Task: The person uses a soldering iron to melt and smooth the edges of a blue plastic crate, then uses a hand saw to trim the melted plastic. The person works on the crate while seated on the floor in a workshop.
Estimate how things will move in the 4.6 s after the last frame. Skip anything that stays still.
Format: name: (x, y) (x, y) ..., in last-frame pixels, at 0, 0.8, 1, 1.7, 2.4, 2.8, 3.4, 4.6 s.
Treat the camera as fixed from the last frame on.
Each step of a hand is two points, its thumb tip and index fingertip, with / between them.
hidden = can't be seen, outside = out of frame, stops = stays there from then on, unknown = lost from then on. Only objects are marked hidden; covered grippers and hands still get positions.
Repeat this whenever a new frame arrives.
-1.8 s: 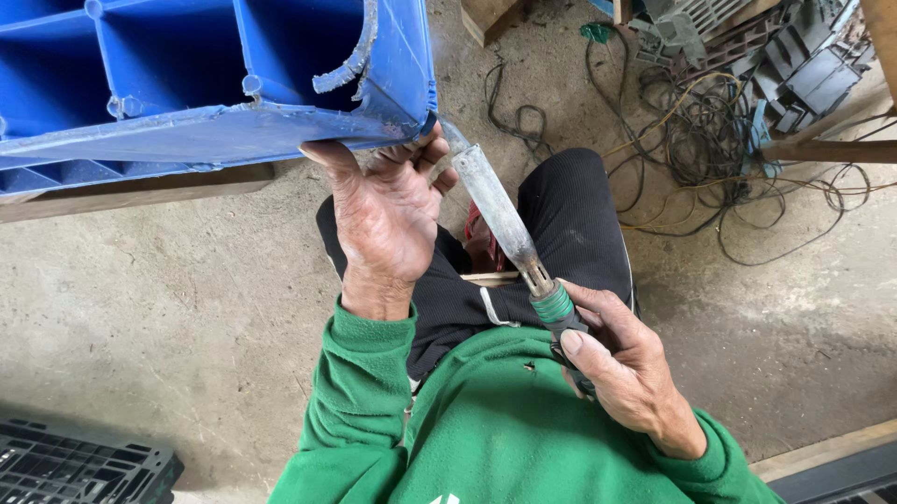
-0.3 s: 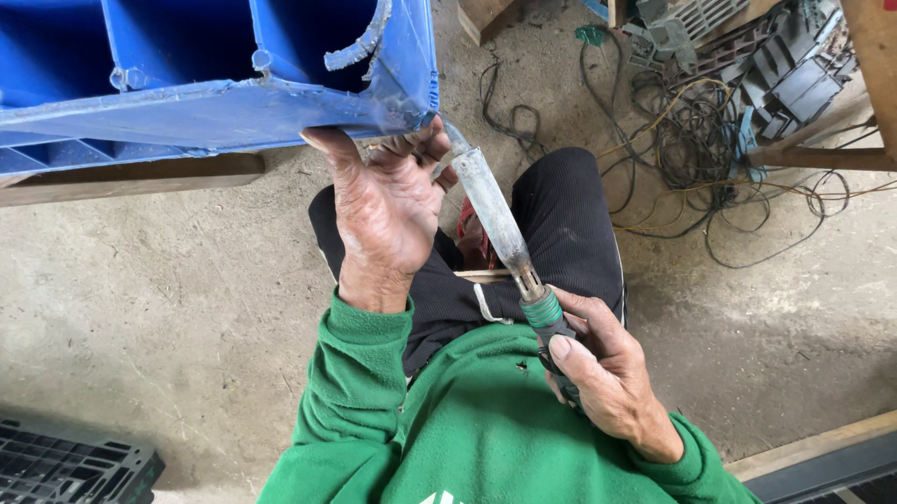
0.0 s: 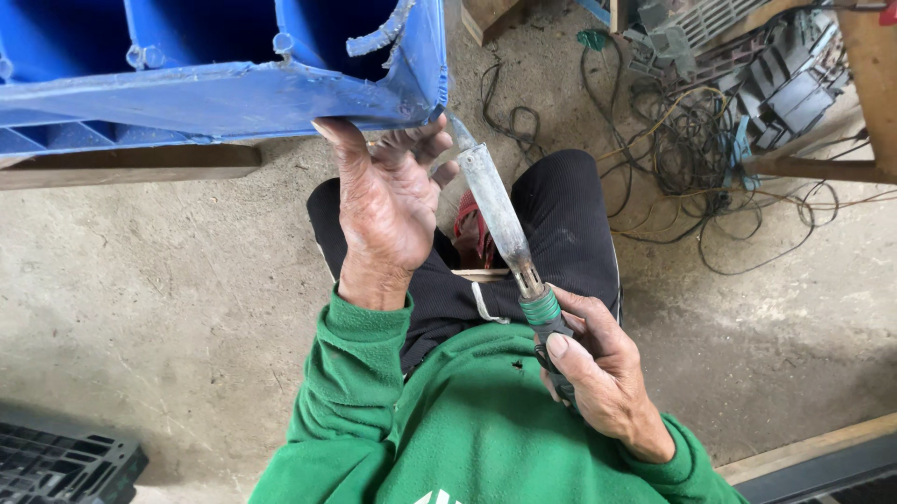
soldering iron with green and black handle: (523, 270) (514, 260) (515, 260) (513, 260) (514, 263) (510, 262) (505, 264) (500, 269)
left hand: (314, 133)/(414, 123) (306, 144)/(414, 143) (305, 146)/(416, 141) (305, 146)/(416, 144) (301, 144)/(409, 141) (305, 143)/(411, 142) (293, 151)/(421, 134) (308, 151)/(425, 110)
right hand: (559, 342)/(548, 292) (548, 337)/(542, 282) (549, 336)/(544, 282) (544, 336)/(539, 282) (548, 336)/(540, 286) (544, 337)/(536, 286) (539, 341)/(535, 289) (532, 349)/(529, 298)

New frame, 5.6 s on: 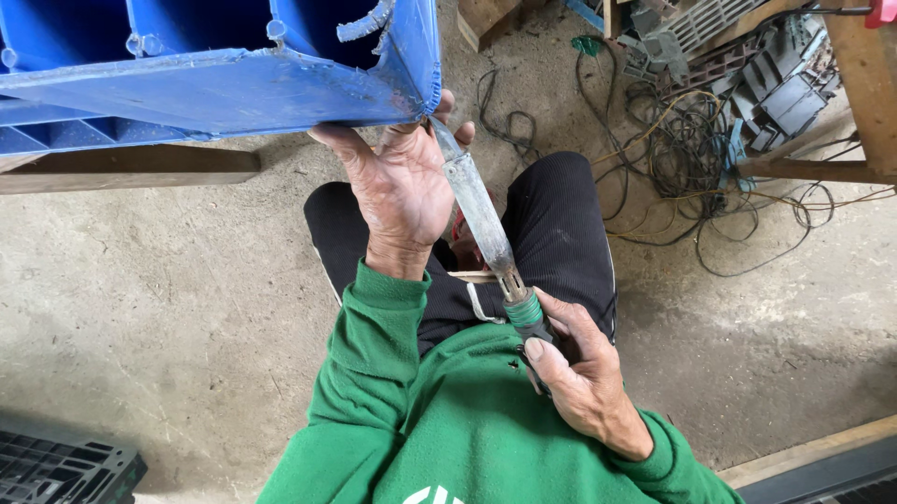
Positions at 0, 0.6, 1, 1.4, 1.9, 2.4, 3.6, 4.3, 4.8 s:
soldering iron with green and black handle: (502, 266) (503, 265) (530, 241) (521, 240) (522, 241) (552, 247) (503, 268) (495, 289) (500, 268)
left hand: (312, 136)/(429, 112) (310, 144)/(433, 109) (301, 141)/(424, 125) (301, 148)/(427, 133) (299, 153)/(416, 137) (297, 153)/(416, 132) (318, 156)/(417, 108) (313, 158)/(409, 107) (312, 158)/(410, 107)
right hand: (533, 346)/(536, 294) (529, 346)/(533, 290) (553, 325)/(562, 270) (547, 318)/(554, 265) (540, 326)/(548, 264) (595, 318)/(550, 284) (537, 347)/(499, 302) (521, 371)/(488, 326) (527, 346)/(484, 305)

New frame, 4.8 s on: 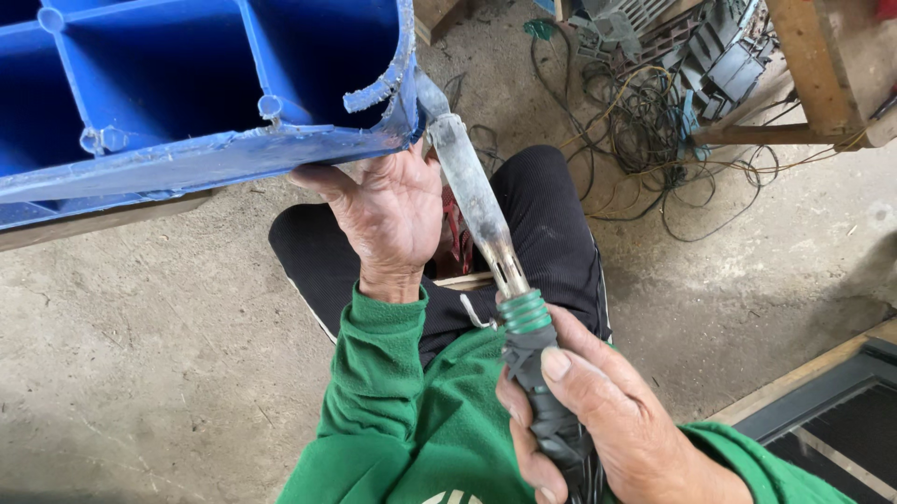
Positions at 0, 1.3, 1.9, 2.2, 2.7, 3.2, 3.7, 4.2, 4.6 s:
soldering iron with green and black handle: (513, 280) (516, 311) (514, 307) (511, 306) (525, 289) (531, 293) (530, 295) (543, 282) (545, 305)
right hand: (556, 360)/(499, 318) (570, 372)/(493, 343) (565, 368)/(489, 337) (560, 365)/(488, 335) (577, 353)/(521, 320) (589, 345)/(510, 318) (587, 352)/(510, 323) (598, 329)/(533, 302) (599, 357)/(526, 336)

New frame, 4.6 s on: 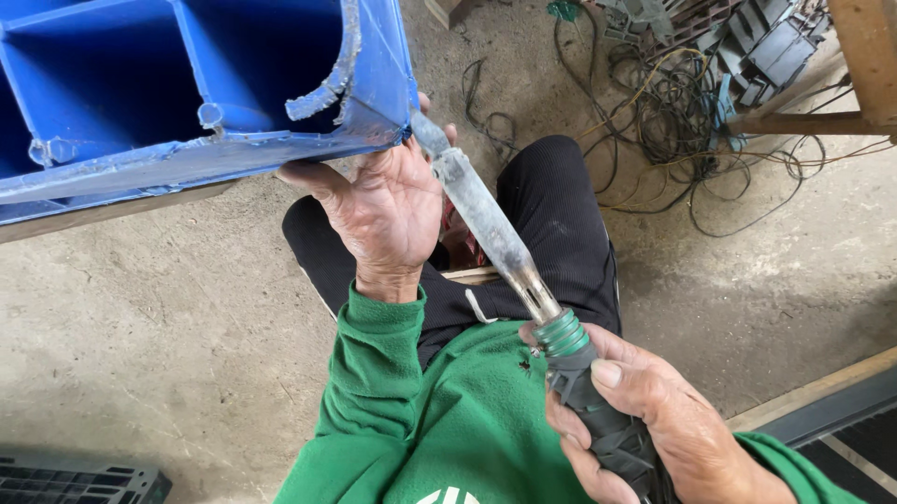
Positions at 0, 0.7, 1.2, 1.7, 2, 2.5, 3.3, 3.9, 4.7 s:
soldering iron with green and black handle: (545, 308) (531, 294) (533, 280) (544, 294) (519, 302) (499, 308) (501, 312) (505, 308) (513, 309)
left hand: (284, 184)/(402, 106) (280, 186)/(391, 99) (273, 187)/(385, 107) (278, 170)/(402, 123) (266, 178)/(414, 133) (284, 147)/(423, 105) (282, 160)/(421, 103) (265, 179)/(412, 107) (265, 184)/(409, 92)
right hand: (600, 365)/(527, 338) (586, 344)/(509, 321) (592, 332)/(520, 303) (574, 363)/(512, 330) (560, 351)/(499, 339) (530, 341)/(484, 368) (539, 337)/(483, 374) (545, 330)/(495, 373) (555, 330)/(504, 373)

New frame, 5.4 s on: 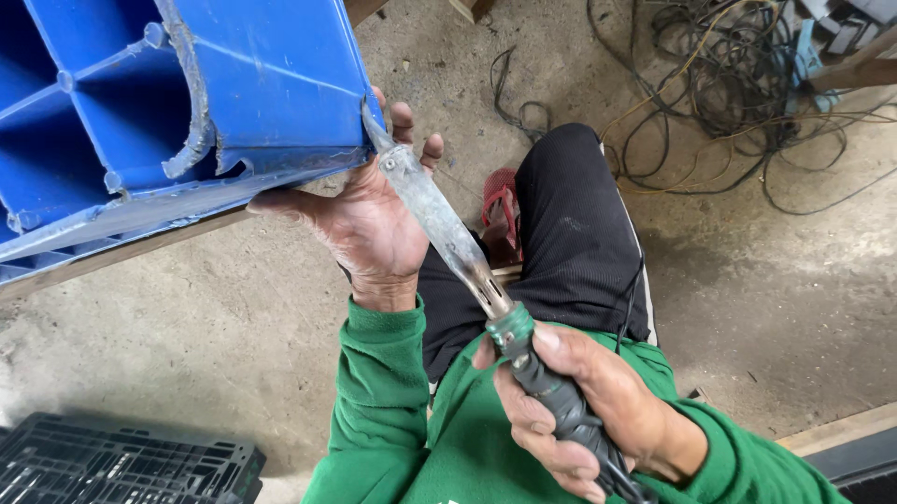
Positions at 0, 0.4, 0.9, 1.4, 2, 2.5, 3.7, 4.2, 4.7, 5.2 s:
soldering iron with green and black handle: (498, 305) (507, 305) (485, 318) (545, 255) (535, 125) (579, 111) (573, 145) (525, 200) (521, 189) (513, 214)
left hand: (256, 210)/(361, 111) (256, 209)/(357, 116) (259, 197)/(361, 103) (266, 189)/(369, 100) (258, 189)/(353, 143) (262, 181)/(359, 126) unknown
right hand: (540, 328)/(478, 359) (545, 368)/(498, 333) (515, 390)/(479, 348) (572, 323)/(578, 255) (606, 173)/(576, 91) (648, 147)/(610, 65) (643, 183)/(617, 107) (588, 240)/(547, 178) (590, 227)/(546, 167) (562, 266)/(540, 209)

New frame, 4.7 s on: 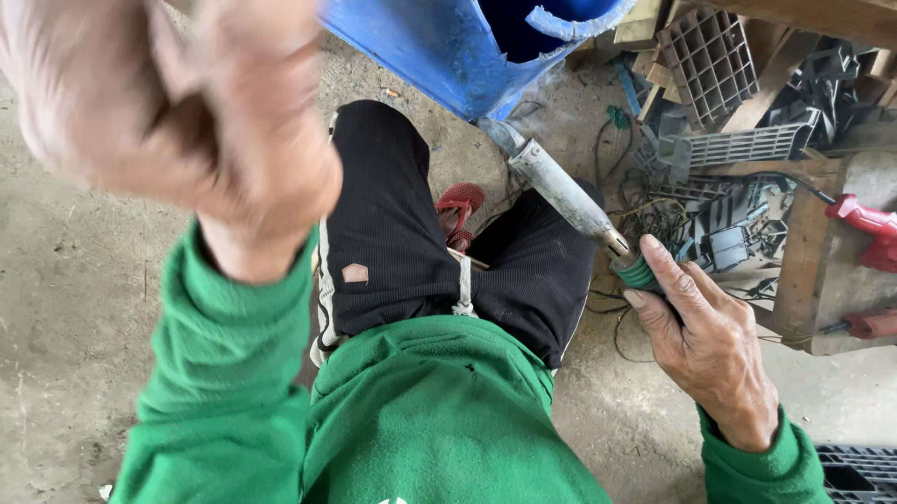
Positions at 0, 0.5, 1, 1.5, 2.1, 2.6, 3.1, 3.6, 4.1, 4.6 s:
soldering iron with green and black handle: (605, 235) (574, 249) (554, 254) (564, 255) (572, 254) (577, 255) (580, 255) (573, 254) (594, 254) (598, 255)
left hand: outside (545, 282)/(582, 273) (560, 303)/(590, 284) (576, 303)/(601, 296) (586, 302)/(614, 290) (591, 296)/(619, 290) (598, 301)/(615, 305) (593, 301)/(613, 306) (614, 303)/(609, 329) (616, 304)/(627, 322)
right hand: (632, 297)/(649, 235) (582, 312)/(608, 259) (566, 309)/(589, 264) (583, 311)/(604, 266) (594, 312)/(617, 258) (597, 309)/(619, 256) (602, 314)/(621, 263) (603, 321)/(617, 259) (629, 327)/(642, 253) (632, 325)/(645, 253)

